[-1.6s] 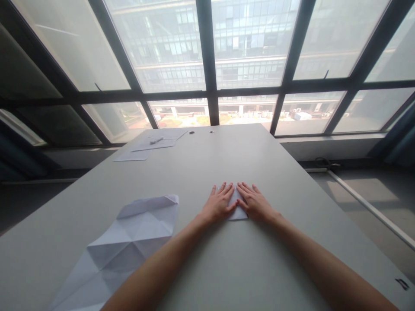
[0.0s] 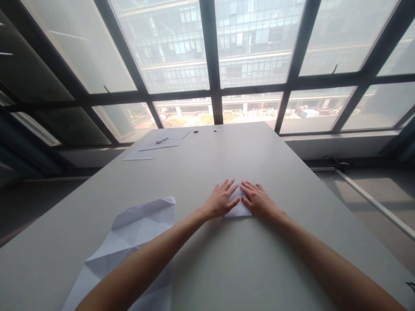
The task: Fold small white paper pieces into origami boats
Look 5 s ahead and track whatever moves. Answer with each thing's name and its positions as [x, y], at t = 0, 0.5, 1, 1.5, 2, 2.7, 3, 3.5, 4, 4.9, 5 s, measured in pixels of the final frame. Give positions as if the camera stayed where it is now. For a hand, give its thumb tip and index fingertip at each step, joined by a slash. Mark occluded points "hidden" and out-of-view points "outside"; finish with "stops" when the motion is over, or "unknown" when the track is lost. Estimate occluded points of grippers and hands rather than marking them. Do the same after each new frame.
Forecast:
left hand: [240, 200]/[239, 186] [235, 207]/[233, 191] [234, 204]/[227, 187] [230, 200]/[223, 189] [231, 200]/[230, 191] [226, 195]/[227, 197] [230, 204]/[233, 198] [235, 211]/[236, 196] unknown
right hand: [243, 198]/[239, 185] [242, 200]/[237, 188] [239, 204]/[235, 193] [240, 205]/[234, 196] [240, 203]/[233, 190] [253, 183]/[249, 187] [250, 190]/[248, 189] [249, 189]/[245, 183] [240, 201]/[235, 190] stops

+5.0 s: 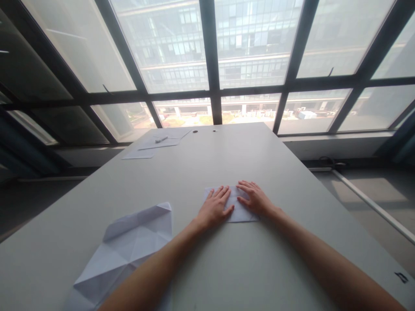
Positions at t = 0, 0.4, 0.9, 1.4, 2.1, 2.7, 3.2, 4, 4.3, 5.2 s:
right hand: [239, 198]/[235, 186] [239, 197]/[236, 186] [239, 197]/[236, 187] [239, 197]/[236, 187] [239, 197]/[236, 187] [247, 187]/[245, 176] [249, 185]/[246, 176] [238, 197]/[235, 199] [238, 197]/[234, 186] [238, 198]/[235, 192]

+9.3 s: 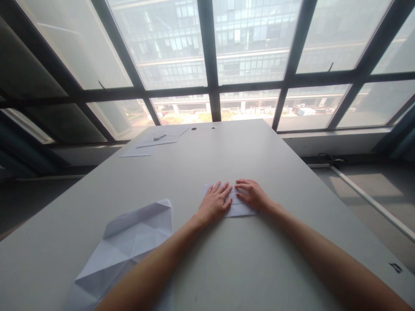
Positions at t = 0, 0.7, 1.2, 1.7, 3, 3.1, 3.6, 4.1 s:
right hand: [238, 194]/[234, 188] [238, 194]/[234, 188] [238, 194]/[234, 188] [238, 193]/[234, 188] [243, 191]/[237, 184] [245, 189]/[238, 183] [238, 196]/[233, 197] [237, 196]/[233, 190]

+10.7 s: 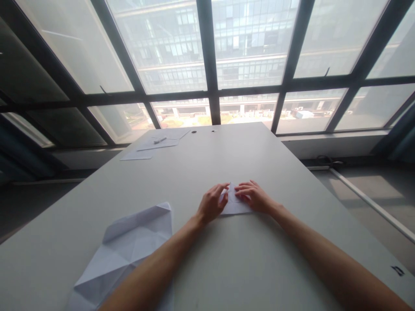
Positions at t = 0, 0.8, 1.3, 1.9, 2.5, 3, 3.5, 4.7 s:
small folded white paper: [233, 200] [233, 201] [234, 203] [235, 207] [237, 212] stops
left hand: [226, 193]/[231, 185] [225, 197]/[234, 194] [227, 202]/[236, 193] [229, 204]/[236, 198] [232, 208]/[238, 201] [229, 199]/[230, 187] [231, 206]/[229, 188] [230, 205]/[230, 191]

